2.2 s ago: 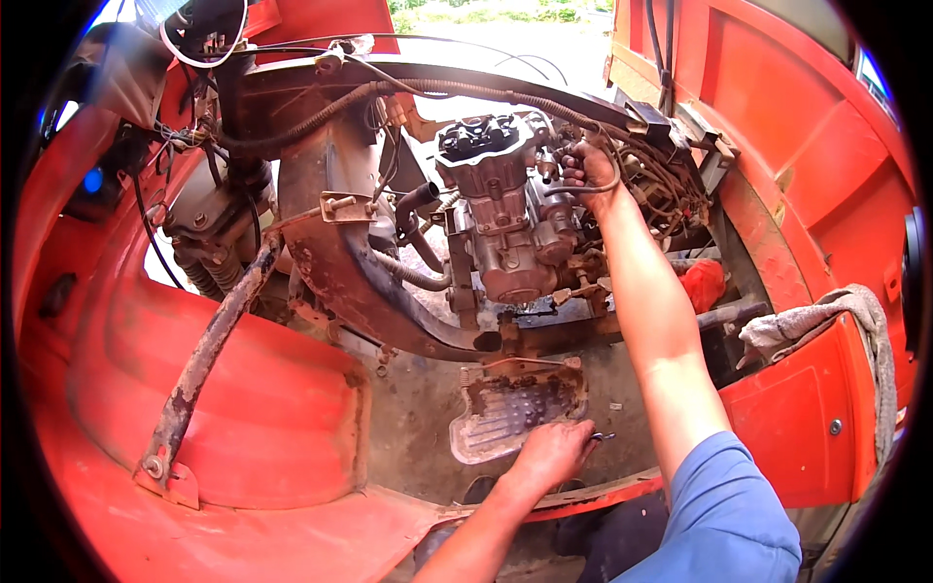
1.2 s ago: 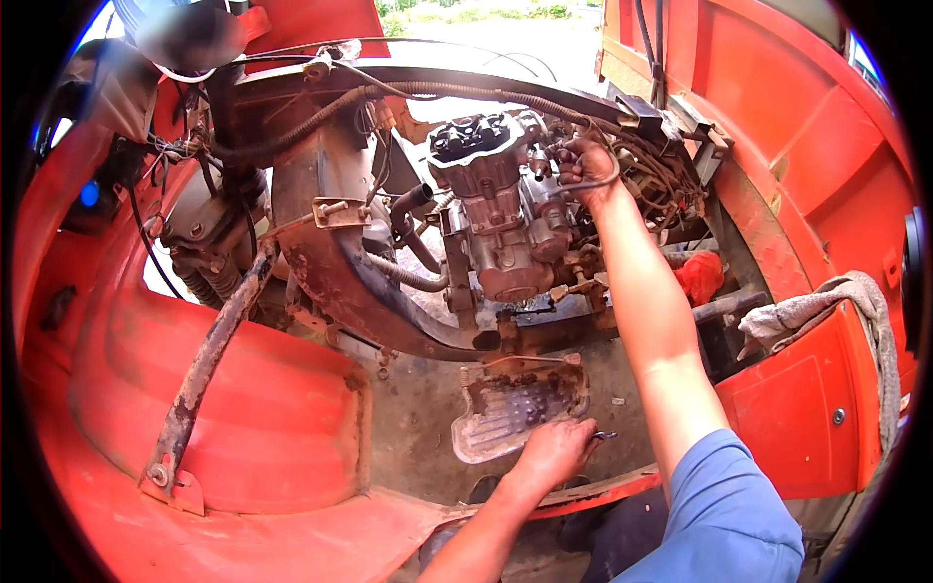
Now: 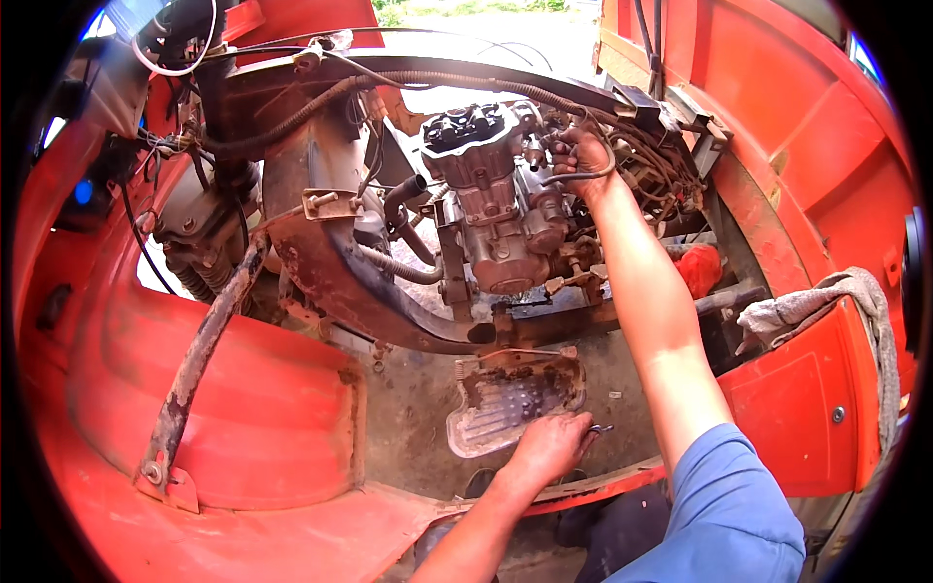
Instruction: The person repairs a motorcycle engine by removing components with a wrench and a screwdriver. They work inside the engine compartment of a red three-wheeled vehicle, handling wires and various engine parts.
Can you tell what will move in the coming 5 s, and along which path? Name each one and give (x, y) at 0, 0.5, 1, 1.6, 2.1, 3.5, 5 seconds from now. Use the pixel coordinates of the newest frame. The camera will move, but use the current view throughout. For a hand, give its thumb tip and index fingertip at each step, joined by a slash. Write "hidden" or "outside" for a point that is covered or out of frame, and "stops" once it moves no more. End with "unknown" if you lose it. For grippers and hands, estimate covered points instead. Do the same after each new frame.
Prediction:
small metal wrench: (598, 429) (546, 372) (602, 266) (585, 154) (591, 161) (589, 155) (585, 153)
left hand: (592, 437)/(580, 430) (556, 382)/(552, 386) (545, 374)/(544, 367) (558, 382)/(554, 379) (564, 387)/(560, 382) (579, 400)/(571, 392) (586, 406)/(573, 401)
right hand: (559, 133)/(557, 131) (595, 238)/(581, 239) (608, 284)/(603, 285) (577, 166)/(577, 172) (577, 172)/(575, 165) (575, 168)/(575, 161) (574, 159)/(575, 170)

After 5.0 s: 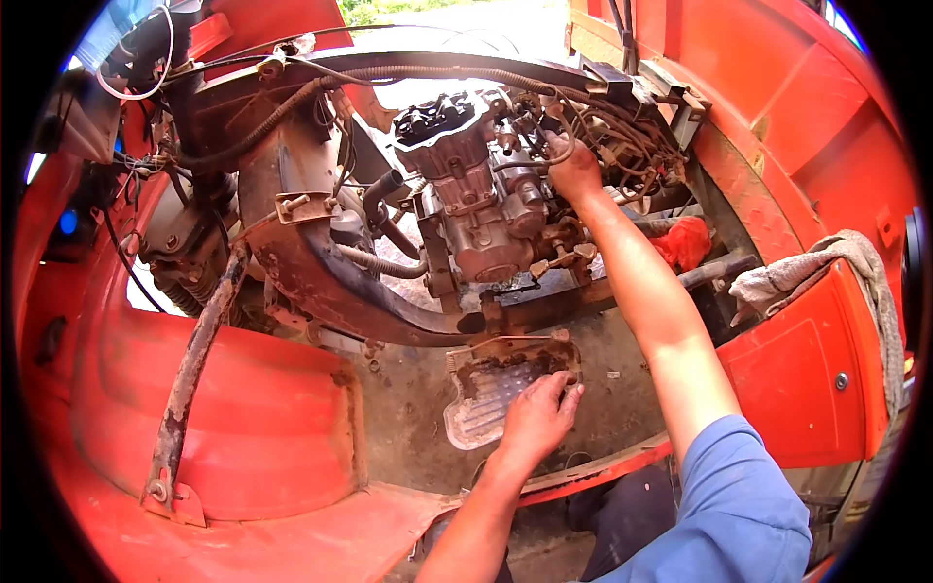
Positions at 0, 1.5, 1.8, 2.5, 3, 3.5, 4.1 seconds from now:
small metal wrench: (558, 131) (542, 137) (556, 122) (545, 134) (561, 123) (570, 194) (573, 548)
left hand: (580, 387)/(567, 382) (581, 402)/(570, 393) (584, 406)/(575, 391) (585, 412)/(575, 400) (587, 407)/(578, 387) (574, 398)/(563, 377) (573, 534)/(595, 515)
right hand: (548, 139)/(550, 149) (544, 147)/(542, 135) (547, 133)/(550, 134) (546, 144)/(545, 134) (547, 135)/(550, 130) (579, 206)/(580, 205) (575, 553)/(563, 548)

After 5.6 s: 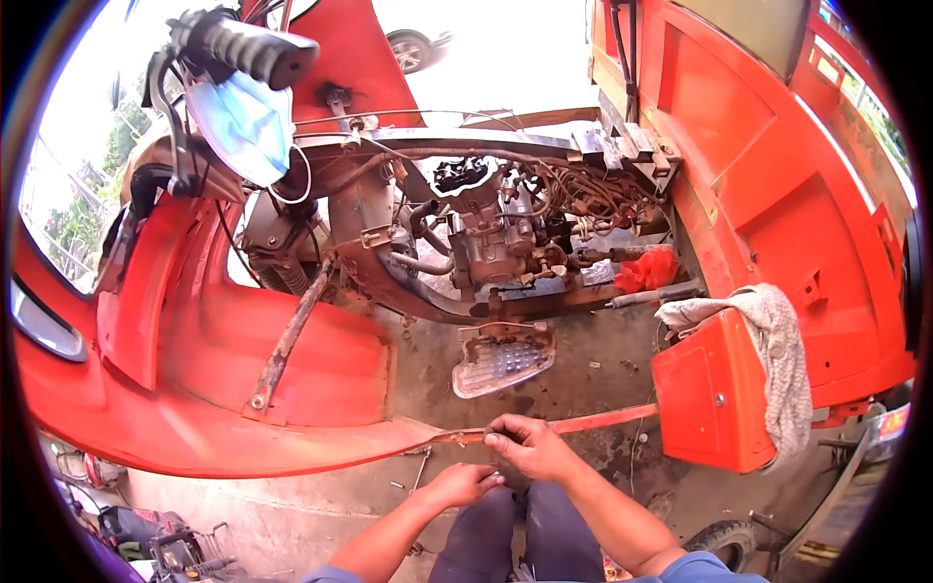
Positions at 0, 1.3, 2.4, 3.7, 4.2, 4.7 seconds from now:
small metal wrench: (496, 475) outside (169, 426) hidden hidden (377, 41)
left hand: (499, 484)/(493, 480) outside (169, 432)/(171, 437) (206, 192)/(204, 199) (275, 114)/(269, 120) (377, 38)/(374, 44)
right hand: (489, 439)/(490, 438) (415, 514)/(435, 501) (270, 439)/(285, 449) (257, 189)/(262, 197) (298, 130)/(302, 138) (322, 123)/(321, 133)

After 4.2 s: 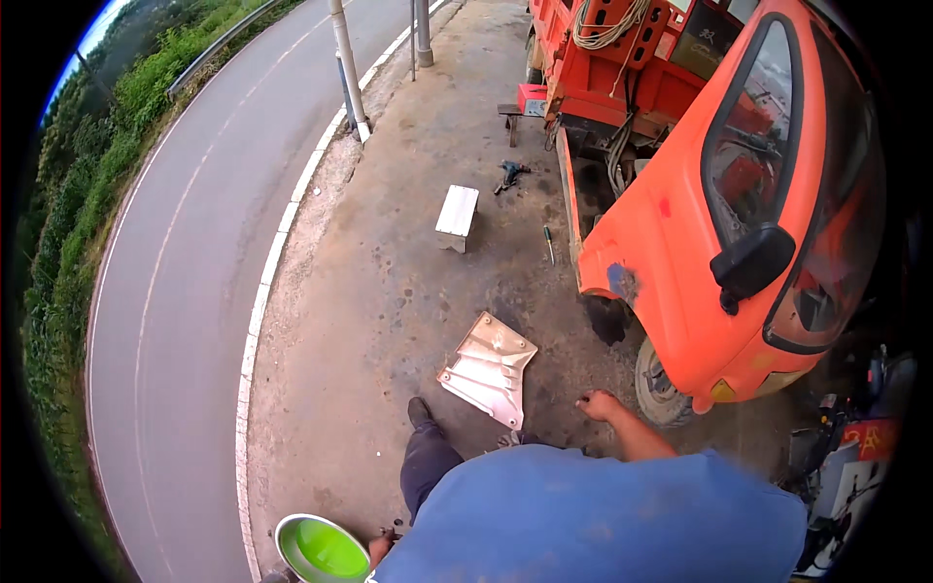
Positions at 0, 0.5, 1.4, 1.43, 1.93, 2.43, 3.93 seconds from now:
small metal wrench: hidden (314, 277) (499, 139) (510, 138) (579, 156) hidden (815, 192)
handlebar with black grips: (805, 223) (805, 223) (805, 223) (805, 223) (805, 223) (805, 223) (785, 225)
left hand: (391, 519)/(400, 530) (310, 272)/(314, 287) (504, 140)/(492, 143) (517, 139)/(505, 141) (587, 157)/(572, 156) (597, 165)/(582, 165) (817, 191)/(814, 195)
right hand: (578, 401)/(583, 396) (543, 377)/(548, 383) (597, 173)/(602, 179) (598, 168)/(603, 174) (657, 203)/(650, 207) (678, 230)/(673, 235) (717, 140)/(731, 137)

